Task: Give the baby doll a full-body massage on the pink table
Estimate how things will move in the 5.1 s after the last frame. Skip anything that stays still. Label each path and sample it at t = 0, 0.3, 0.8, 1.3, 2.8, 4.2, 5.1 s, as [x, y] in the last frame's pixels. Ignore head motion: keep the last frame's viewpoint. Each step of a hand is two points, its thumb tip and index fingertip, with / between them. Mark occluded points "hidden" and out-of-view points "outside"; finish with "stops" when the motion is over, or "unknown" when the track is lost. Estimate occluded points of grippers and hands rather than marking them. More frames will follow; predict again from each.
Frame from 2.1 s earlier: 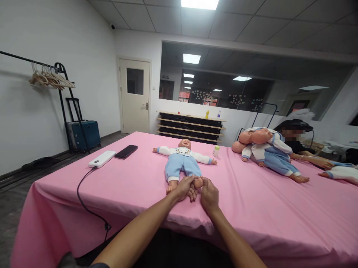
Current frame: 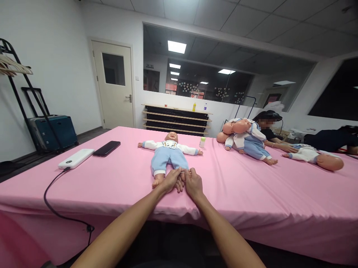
left hand: [182, 168]/[187, 175] [182, 168]/[187, 174] [181, 168]/[187, 171] [181, 168]/[186, 170] [182, 168]/[183, 171] [179, 179]/[180, 173] [156, 175]/[153, 171]
right hand: [188, 170]/[188, 175] [187, 170]/[188, 175] [191, 170]/[188, 175] [189, 170]/[185, 170] [184, 174]/[180, 171] [186, 176]/[189, 174] [153, 173]/[155, 166]

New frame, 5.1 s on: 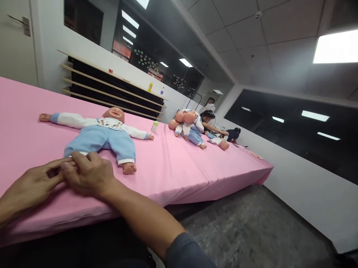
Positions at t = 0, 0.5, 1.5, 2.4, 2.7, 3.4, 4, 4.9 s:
baby doll in white top and blue pants: [105, 136] [110, 134] stops
right hand: [71, 165]/[78, 153] [82, 164]/[82, 157] [79, 166]/[78, 160] [78, 168]/[77, 160] [78, 164]/[77, 161] [77, 169]/[78, 162] [81, 165]/[77, 163] [78, 170]/[76, 161]

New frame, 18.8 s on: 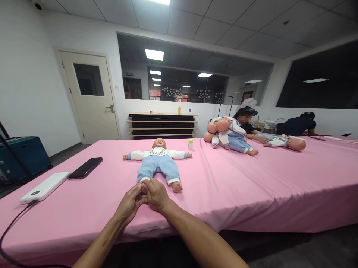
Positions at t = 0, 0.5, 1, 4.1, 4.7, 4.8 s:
right hand: [146, 187]/[143, 186] [145, 187]/[143, 185] [146, 185]/[145, 185] [199, 165]/[200, 168] stops

